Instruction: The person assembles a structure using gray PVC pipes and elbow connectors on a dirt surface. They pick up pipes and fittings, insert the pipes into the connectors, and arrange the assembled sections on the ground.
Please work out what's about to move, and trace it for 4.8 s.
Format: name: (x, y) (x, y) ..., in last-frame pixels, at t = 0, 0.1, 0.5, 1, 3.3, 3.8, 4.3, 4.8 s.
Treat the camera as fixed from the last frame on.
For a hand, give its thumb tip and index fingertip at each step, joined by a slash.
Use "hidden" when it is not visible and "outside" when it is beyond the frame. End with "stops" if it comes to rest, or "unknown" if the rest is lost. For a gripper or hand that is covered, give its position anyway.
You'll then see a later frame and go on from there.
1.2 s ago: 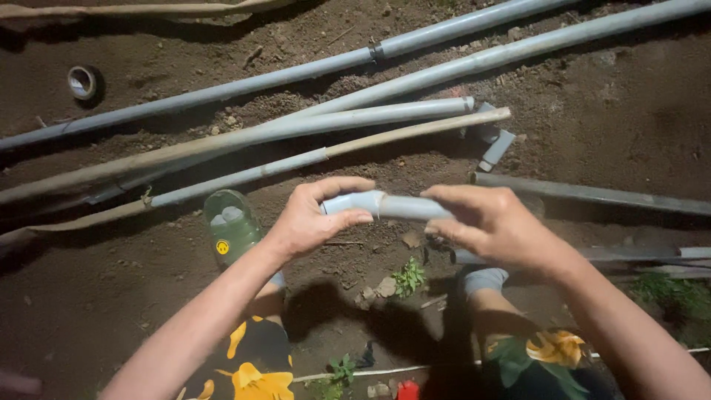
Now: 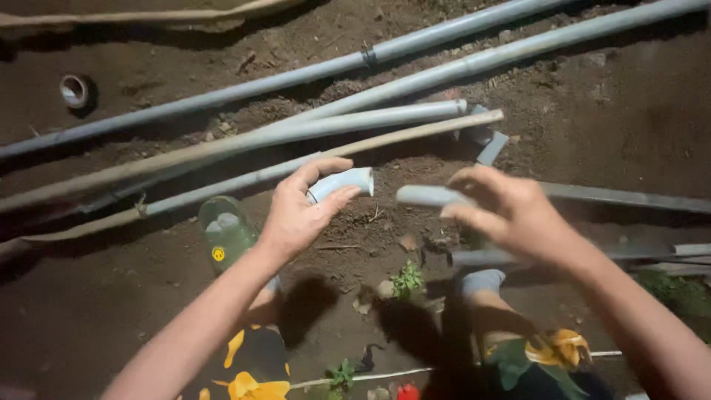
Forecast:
light blue PVC connector: (341, 184) (336, 182) (339, 188) (346, 188) (371, 226) (361, 207) hidden hidden
short gray PVC pipe piece: (437, 197) (451, 161) (473, 103) stops
long dark gray PVC pipe: (611, 198) (611, 198) (611, 198) (631, 191) (617, 156) (675, 137) (623, 108) (454, 42)
left hand: (357, 195)/(348, 167) (346, 187)/(339, 169) (330, 171)/(346, 173) (340, 182)/(347, 177) (383, 232)/(398, 211) (378, 222)/(382, 194) (359, 240)/(349, 221) (336, 168)/(315, 174)
right hand: (449, 215)/(453, 181) (464, 175)/(469, 147) (525, 124)/(554, 94) (598, 175)/(610, 191) unknown

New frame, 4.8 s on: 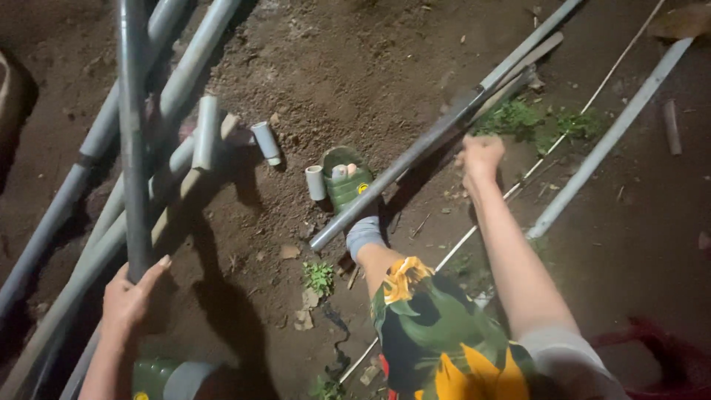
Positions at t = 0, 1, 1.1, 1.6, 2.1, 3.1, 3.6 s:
long dark gray PVC pipe: (132, 106) (123, 81) (134, 81) (140, 84) (108, 51) (115, 63) (107, 51)
metal hacksaw blade: hidden (463, 43) (404, 42) (307, 51) (317, 84) stops
left hand: (164, 263)/(157, 278) (168, 233)/(158, 239) (163, 232)/(156, 239) (186, 249)/(185, 253) (175, 241)/(165, 239) (185, 240)/(132, 202) (165, 251)/(66, 204)
right hand: (461, 130)/(463, 143) (427, 137)/(435, 123) (404, 133)/(409, 118) (324, 98)/(319, 72) (142, 148)/(167, 137) (148, 232)/(164, 219) (103, 269)/(91, 235)

